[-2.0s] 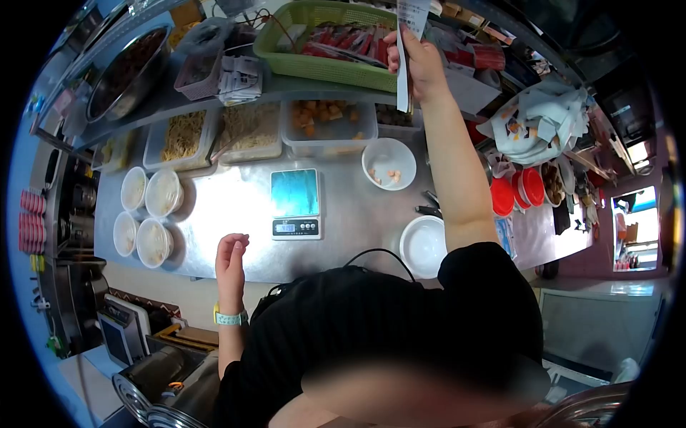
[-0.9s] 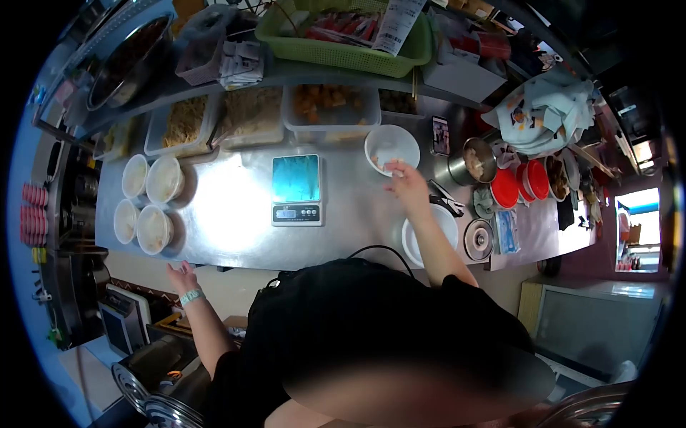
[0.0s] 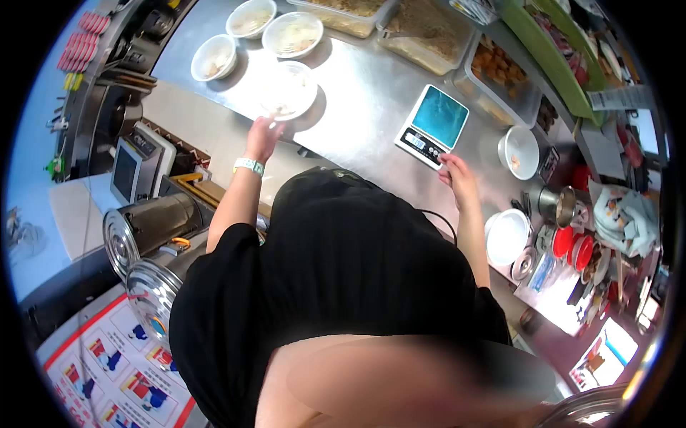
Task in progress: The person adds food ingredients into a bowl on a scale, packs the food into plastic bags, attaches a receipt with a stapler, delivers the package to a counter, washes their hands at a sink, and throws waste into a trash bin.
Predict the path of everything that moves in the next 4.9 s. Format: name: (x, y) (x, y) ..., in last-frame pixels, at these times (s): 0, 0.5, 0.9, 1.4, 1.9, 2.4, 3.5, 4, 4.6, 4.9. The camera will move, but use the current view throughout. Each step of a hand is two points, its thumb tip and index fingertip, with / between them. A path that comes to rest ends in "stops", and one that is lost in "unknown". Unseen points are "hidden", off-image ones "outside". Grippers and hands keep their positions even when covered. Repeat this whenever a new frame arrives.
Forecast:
white plastic bowl of noodles: (286, 92) (378, 127) (386, 134) (388, 132) (364, 134) (446, 110) (436, 123) stops
clear round plastic lid: (286, 90) (379, 126) (387, 133) (388, 131) (421, 96) (495, 167) (477, 151) stops
white tofu-like piece: hidden hidden hidden hidden hidden hidden hidden hidden (439, 118) (419, 124)
left hand: (271, 116)/(273, 113) (335, 115)/(339, 110) (343, 116)/(347, 116) (352, 118)/(359, 111) (330, 121)/(329, 115) (420, 104)/(414, 100) (372, 109)/(378, 111) (322, 148)/(331, 147) (350, 142)/(356, 143) (342, 160)/(348, 158)
right hand: (450, 162)/(442, 157) (389, 119)/(397, 104) (399, 129)/(408, 110) (381, 119)/(391, 98) (444, 110)/(449, 106) (484, 188)/(482, 176) (512, 82)/(510, 77) (478, 27)/(485, 23) (450, 128)/(448, 129) (467, 161)/(457, 165)

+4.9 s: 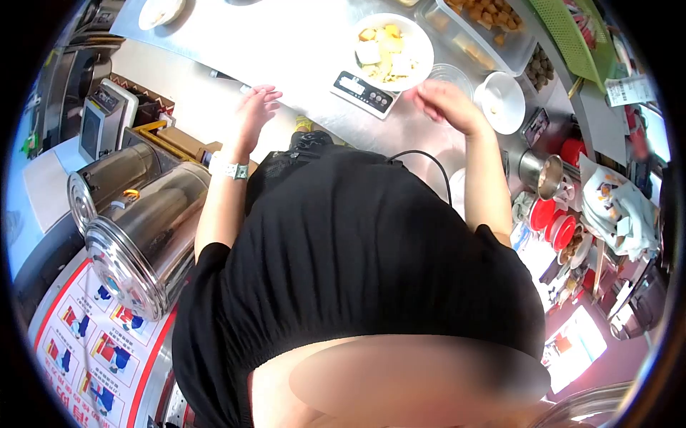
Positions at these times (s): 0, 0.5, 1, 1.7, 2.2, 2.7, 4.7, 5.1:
left hand: (265, 92)/(275, 90) (248, 105)/(258, 101) (201, 59)/(211, 57) (142, 44)/(149, 43) (146, 46)/(152, 43) (150, 37)/(157, 34) unknown
right hand: (420, 93)/(407, 98) (398, 128)/(387, 108) (389, 122)/(385, 105) unknown

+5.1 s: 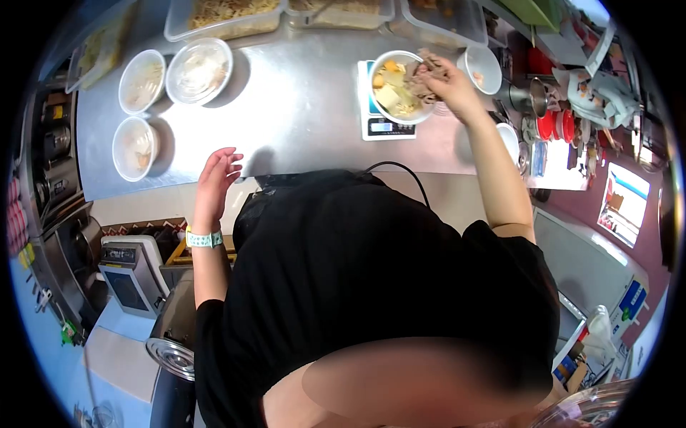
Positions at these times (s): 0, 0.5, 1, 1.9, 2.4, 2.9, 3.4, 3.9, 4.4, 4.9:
handful of sliced meat: (423, 78) (407, 87) (409, 93) stops
single slice of meat: hidden hidden hidden (431, 99) (436, 72) (414, 107) (258, 104) hidden hidden hidden
left hand: (224, 159)/(233, 152) (314, 171)/(320, 162) (324, 178)/(328, 168) (341, 164)/(346, 160) (342, 164)/(347, 159) (385, 91)/(406, 87) (241, 97)/(249, 81) outside (393, 107)/(394, 102) (394, 101)/(393, 95)
right hand: (422, 73)/(422, 56) (413, 101)/(411, 68) (445, 90)/(441, 72) (429, 105)/(426, 94) (447, 75)/(442, 69) (441, 99)/(434, 88) (443, 116)/(438, 111) (432, 122)/(433, 112) (412, 106)/(413, 97) (417, 96)/(418, 90)

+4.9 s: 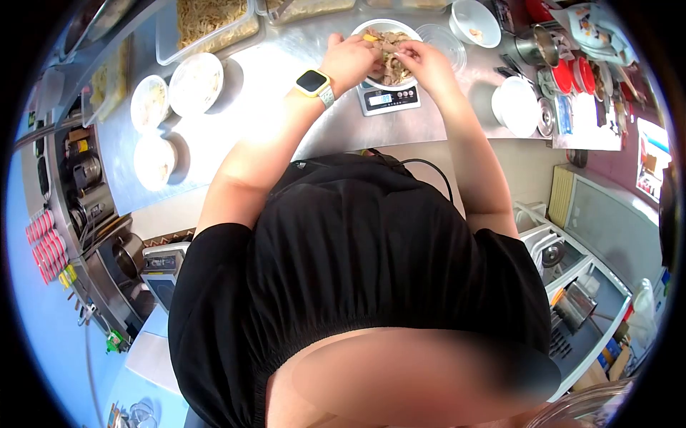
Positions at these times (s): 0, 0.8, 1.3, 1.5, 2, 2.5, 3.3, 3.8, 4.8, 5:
white plastic bowl of noodles: (386, 55) (386, 55) (386, 55) (386, 55) (386, 55) (386, 55) (375, 59) (366, 62) (359, 250) (348, 257)
handful of sliced meat: (391, 58) (392, 59) (395, 60) (396, 58) (398, 61) (401, 60) (387, 58) (384, 59) (362, 259) (352, 265)
left hand: (375, 67)/(373, 62) (374, 57)/(381, 42) (386, 62)/(392, 44) (384, 66)/(393, 52) (393, 56)/(395, 43) (393, 53)/(392, 42) (360, 78)/(357, 77) (376, 89)/(369, 86) (377, 263)/(377, 264) (366, 266)/(365, 267)
right hand: (399, 58)/(400, 52) (409, 54)/(403, 41) (413, 53)/(405, 43) (416, 55)/(414, 45) (405, 53)/(407, 48) (416, 50)/(419, 44) (439, 56)/(434, 53) (473, 75)/(468, 82) (343, 286)/(351, 280) (339, 293)/(347, 288)

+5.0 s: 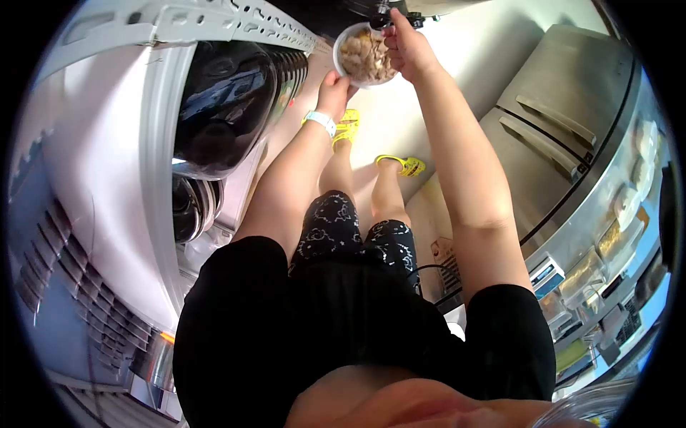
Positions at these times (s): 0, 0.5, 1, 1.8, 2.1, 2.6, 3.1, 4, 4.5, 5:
white plastic bowl of noodles: (367, 56) (368, 43) stops
handful of sliced meat: (367, 58) (367, 46) (369, 47) (366, 46) stops
black dispenser tap handle: (384, 17) (380, 28) (380, 38) stops
left hand: (350, 78)/(351, 75) (347, 62)/(349, 64) (346, 62)/(346, 62) (327, 55)/(329, 54) (338, 48)/(338, 51) (356, 64)/(361, 64) (331, 57)/(334, 57) (348, 72)/(347, 72) (338, 63)/(337, 63) (364, 76)/(361, 75)
right hand: (392, 14)/(385, 34) (384, 29)/(382, 39) (401, 61)/(400, 63) (391, 104)/(387, 103) (388, 113)/(385, 113) (386, 119)/(383, 120) stops

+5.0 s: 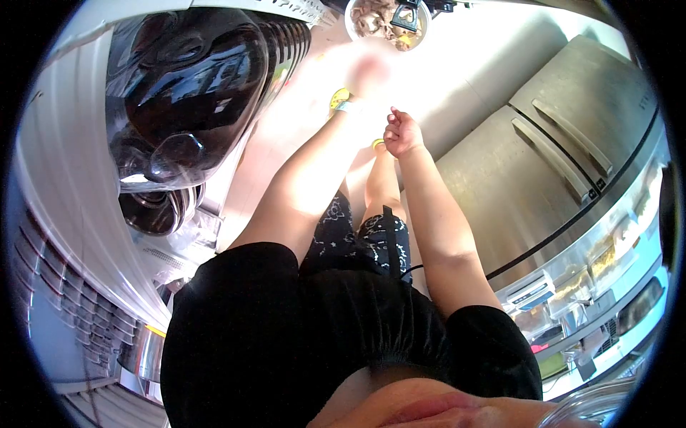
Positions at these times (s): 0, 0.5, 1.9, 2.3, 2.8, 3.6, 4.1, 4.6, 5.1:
white plastic bowl of noodles: (387, 21) (387, 19) (388, 22) (383, 21) (381, 21) (391, 35) (468, 170) (563, 281) (572, 270)
handful of sliced meat: (379, 21) (380, 20) (385, 22) (382, 22) (379, 22) (391, 36) (469, 167) (563, 281) (573, 269)
black dispenser tap handle: (405, 18) (405, 18) outside (411, 2) outside (452, 21) (479, 40) hidden hidden
left hand: (377, 58)/(374, 56) (345, 33)/(345, 32) (348, 31)/(350, 28) (350, 31)/(351, 26) (347, 30)/(349, 26) (350, 36)/(352, 31) (425, 142)/(430, 136) (573, 272)/(572, 263) (584, 265)/(583, 255)
right hand: (395, 110)/(392, 109) (400, 106)/(399, 108) outside/(427, 14) (420, 8)/(412, 17) outside/(411, 11) (422, 49)/(429, 48) (490, 205)/(492, 199) (551, 297)/(551, 291) (561, 281)/(561, 275)

